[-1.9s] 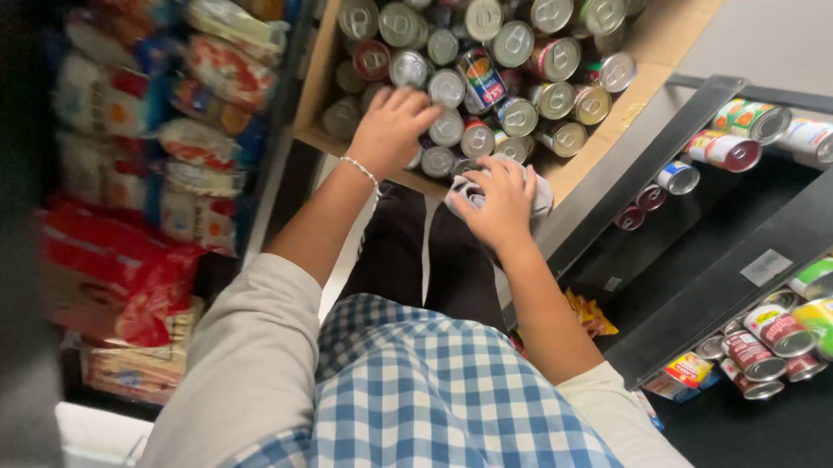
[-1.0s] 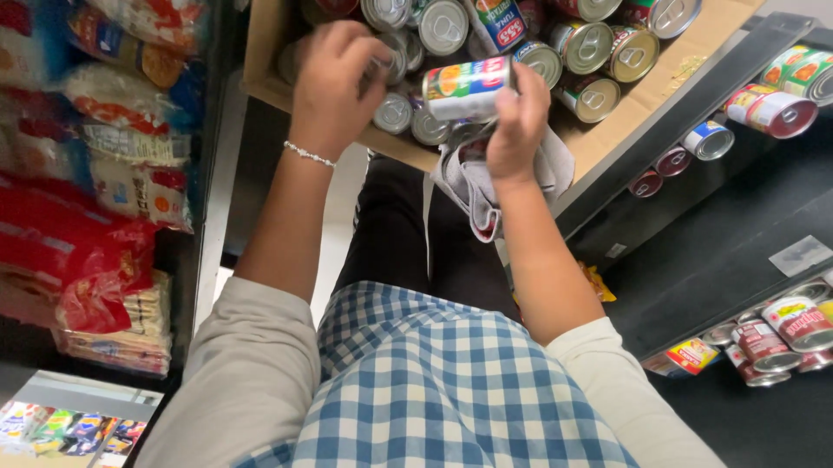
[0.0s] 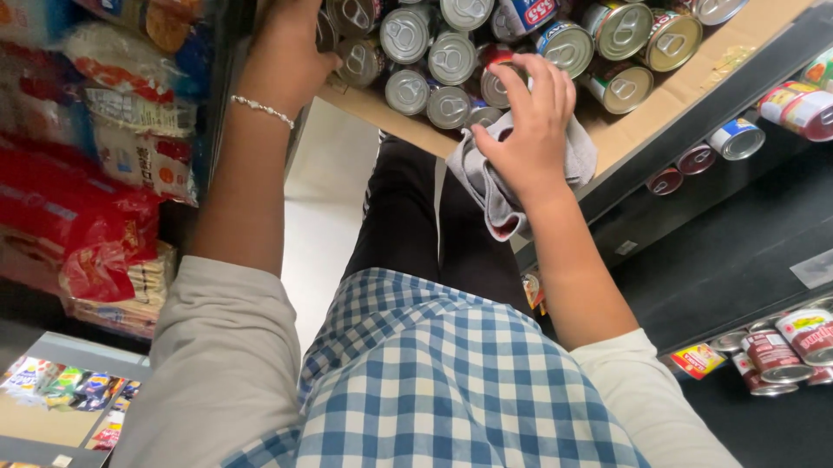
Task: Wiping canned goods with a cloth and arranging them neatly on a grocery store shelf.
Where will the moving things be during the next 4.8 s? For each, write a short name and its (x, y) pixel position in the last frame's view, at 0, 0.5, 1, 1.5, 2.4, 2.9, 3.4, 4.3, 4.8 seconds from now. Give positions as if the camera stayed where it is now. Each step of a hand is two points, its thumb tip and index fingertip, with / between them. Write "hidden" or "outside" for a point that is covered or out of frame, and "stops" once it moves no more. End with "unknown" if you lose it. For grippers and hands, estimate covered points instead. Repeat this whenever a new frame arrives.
grey cloth: (501, 179) (508, 173) (511, 188) (492, 198) (492, 198) (492, 198) (469, 298) outside outside
red, white and green can: (501, 78) (464, 85) (464, 85) (464, 85) (464, 85) (464, 85) (464, 85) hidden hidden
green Fresca tuna can: hidden (533, 99) (533, 99) (510, 86) (523, 113) (572, 143) (622, 366) outside outside
left hand: (339, 65)/outside (359, 43)/(351, 2) (459, 80)/(476, 54) (451, 92)/(468, 71) (470, 124)/(489, 85) (535, 191)/(512, 123) (455, 303)/(440, 279) outside outside
right hand: (475, 128)/(495, 71) (492, 165)/(502, 149) (490, 165)/(529, 127) (484, 103)/(539, 74) (557, 81)/(526, 98) (576, 146)/(563, 84) (585, 338)/(589, 270) outside outside

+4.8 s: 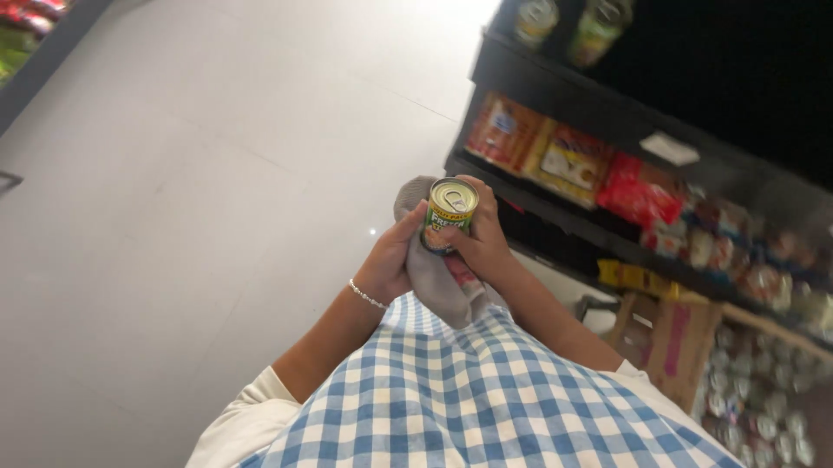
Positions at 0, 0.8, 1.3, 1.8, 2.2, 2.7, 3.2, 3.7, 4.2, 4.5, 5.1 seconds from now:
grey cloth: (436, 270) (394, 60) (500, 87) (467, 116) (479, 131) (485, 177) (493, 226) (543, 256) (616, 312) (670, 382) (824, 346)
green Fresca tuna can: (449, 216) (428, 96) (491, 103) outside (648, 26) (646, 100) outside stops
left hand: (416, 204)/(448, 206) (399, 57)/outside (468, 128)/(508, 83) (557, 42)/(616, 6) (611, 44)/(663, 23) (603, 110)/(647, 100) (482, 204)/(480, 198) (523, 249)/(531, 257) (609, 290)/(626, 300) (665, 372)/(681, 380) (814, 337)/(825, 328)
right hand: (439, 229)/(451, 186) (441, 107)/(418, 93) (495, 125)/(489, 118) (488, 121)/(469, 129) (495, 137)/(480, 140) (495, 188)/(486, 187) (471, 248)/(484, 250) (516, 270)/(564, 295) (574, 340)/(585, 338) (641, 407)/(649, 405) (816, 455)/(804, 437)

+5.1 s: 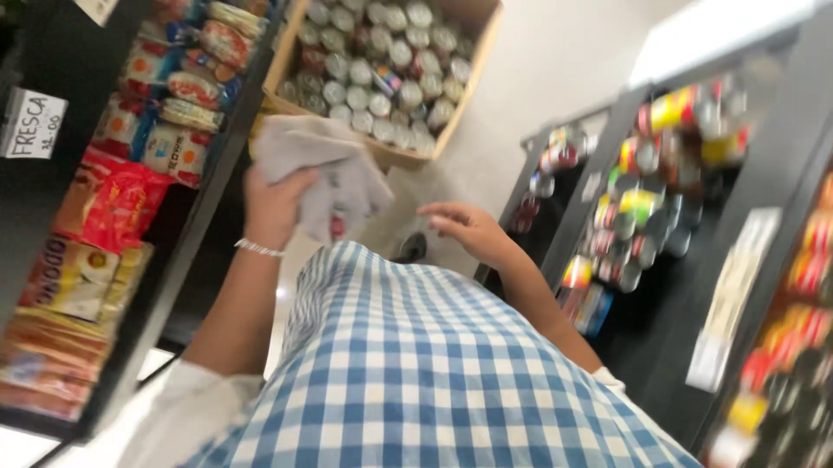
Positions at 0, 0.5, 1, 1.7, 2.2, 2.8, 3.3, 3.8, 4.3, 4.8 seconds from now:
grey cloth: (323, 172) (312, 141) (310, 169) (176, 195) (33, 402) outside outside (52, 379) (235, 210) (338, 126)
dark-labelled can with gold lid: hidden (455, 44) (411, 50) (175, 300) (48, 418) outside outside outside stops
left hand: (314, 173)/(306, 154) (258, 134)/(278, 127) (305, 170)/(290, 164) (195, 217)/(214, 192) (69, 417)/(17, 402) outside outside outside (236, 239)/(212, 184) (330, 146)/(302, 105)
right hand: (436, 222)/(424, 211) (449, 83)/(451, 58) (407, 77)/(423, 49) (268, 247)/(204, 203) (159, 306)/(118, 263) outside outside outside (276, 216)/(258, 157) (377, 110)/(358, 81)

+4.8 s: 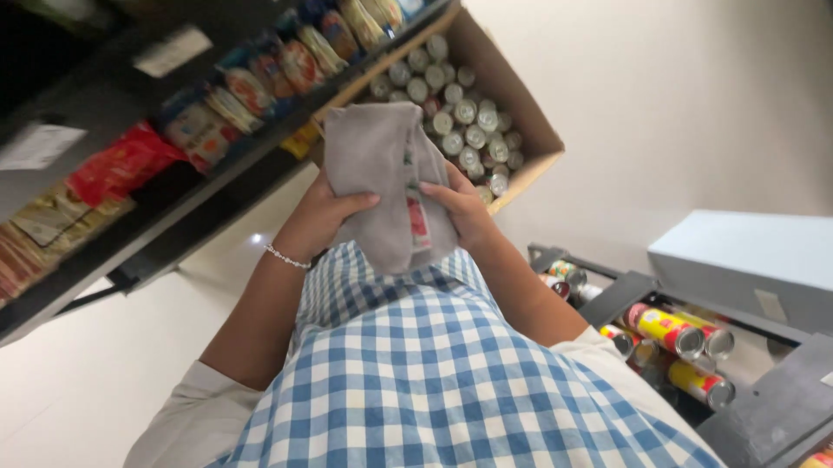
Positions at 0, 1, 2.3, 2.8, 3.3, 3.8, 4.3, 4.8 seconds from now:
grey cloth: (388, 185) (363, 158) (307, 165) (78, 194) (1, 232) outside (258, 176) (362, 139)
yellow and dark can with gold lid: hidden (521, 143) (345, 181) (118, 207) outside outside outside outside
left hand: (377, 199)/(366, 156) (349, 144)/(331, 98) (331, 170)/(326, 137) (102, 213)/(102, 170) (50, 251)/outside outside (260, 198)/(246, 154) (369, 158)/(358, 123)
right hand: (426, 186)/(418, 156) (526, 154)/(525, 149) (327, 234)/(341, 166) (188, 234)/(189, 176) (106, 263)/(85, 218) (22, 161)/outside (324, 164)/(310, 142) (414, 137)/(418, 123)

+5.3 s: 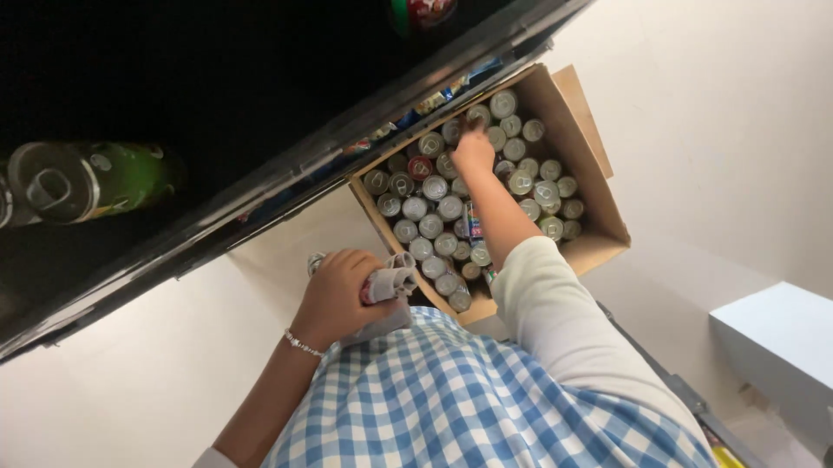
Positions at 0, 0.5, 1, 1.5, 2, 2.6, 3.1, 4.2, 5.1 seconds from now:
grey cloth: (384, 292) (369, 266) (389, 285) (57, 402) outside outside outside outside outside
lime green and orange can: (478, 120) (479, 155) (419, 258) (248, 315) outside outside outside outside outside
left hand: (398, 306)/(383, 270) (383, 265)/(362, 236) (374, 250)/(398, 251) (77, 437)/(19, 372) outside outside outside outside outside
right hand: (450, 150)/(464, 120) (501, 163)/(500, 149) (403, 281)/(422, 233) (239, 327)/(234, 286) outside outside outside outside outside

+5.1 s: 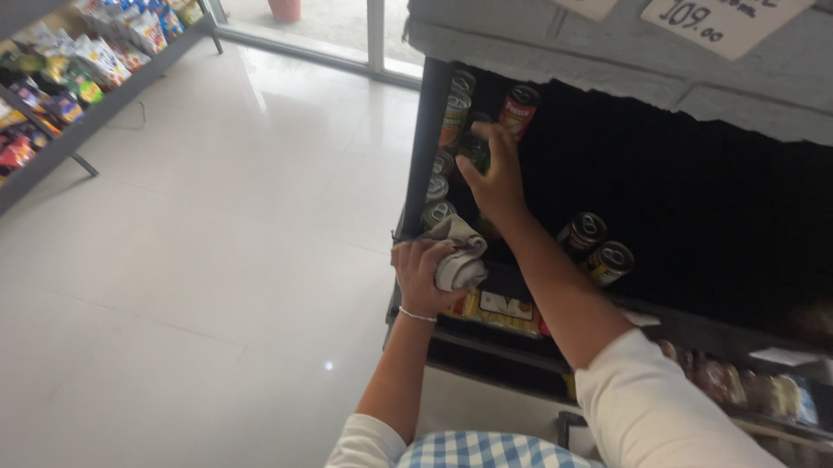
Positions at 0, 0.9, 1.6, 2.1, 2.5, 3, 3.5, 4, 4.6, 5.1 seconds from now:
grey cloth: (456, 254) (639, 437) outside outside outside outside (718, 441) outside (634, 441) (450, 394)
green can with red and blue logo: hidden hidden hidden outside outside outside outside outside (604, 453) (559, 321)
left hand: (475, 282)/(448, 248) (627, 403)/(636, 410) outside outside outside outside outside/(696, 444) outside outside/(631, 428) (440, 402)/(429, 368)
right hand: (460, 158)/(475, 127) outside/(672, 445) outside outside/(750, 465) outside outside outside outside outside/(577, 427) (538, 345)/(560, 306)

